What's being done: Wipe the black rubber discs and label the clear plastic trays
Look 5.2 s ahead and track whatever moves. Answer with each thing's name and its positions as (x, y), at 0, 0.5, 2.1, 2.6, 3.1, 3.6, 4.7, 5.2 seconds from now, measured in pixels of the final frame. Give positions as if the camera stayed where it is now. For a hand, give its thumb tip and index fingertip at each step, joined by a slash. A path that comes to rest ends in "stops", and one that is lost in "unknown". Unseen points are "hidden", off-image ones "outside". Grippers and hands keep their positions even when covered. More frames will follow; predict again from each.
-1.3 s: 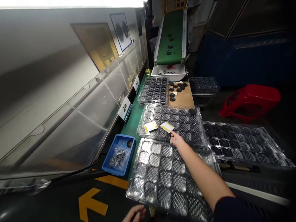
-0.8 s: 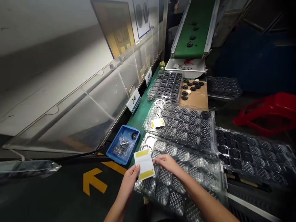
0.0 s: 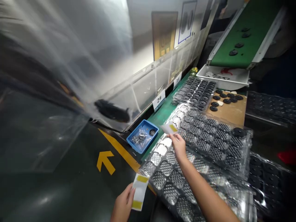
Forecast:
white paper label with yellow tape strips: (139, 192) outside hidden hidden hidden hidden hidden hidden
white paper label with yellow tape strips: (169, 129) outside hidden hidden hidden hidden hidden hidden
left hand: (136, 189)/(138, 185) outside unknown
right hand: (171, 134)/(170, 134) outside unknown

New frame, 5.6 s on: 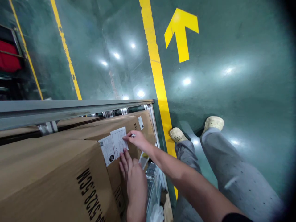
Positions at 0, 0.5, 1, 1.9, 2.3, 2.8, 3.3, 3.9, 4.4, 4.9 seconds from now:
white paper label with yellow tape strips: (143, 160) (144, 159) (144, 159) (158, 167) (177, 147) (222, 151) (154, 125) (143, 125) (143, 124) (143, 120)
left hand: (137, 164)/(136, 162) (137, 163)/(136, 161) (137, 163)/(137, 161) (154, 168)/(156, 171) (171, 156)/(172, 153) (211, 160)/(240, 156) (156, 139)/(154, 136) (153, 137)/(152, 136) (155, 138)/(155, 137) (147, 122)/(145, 121)

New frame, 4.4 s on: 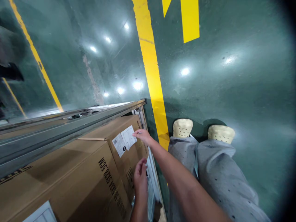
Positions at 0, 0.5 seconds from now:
left hand: (145, 162)/(145, 159) (131, 142)/(130, 138)

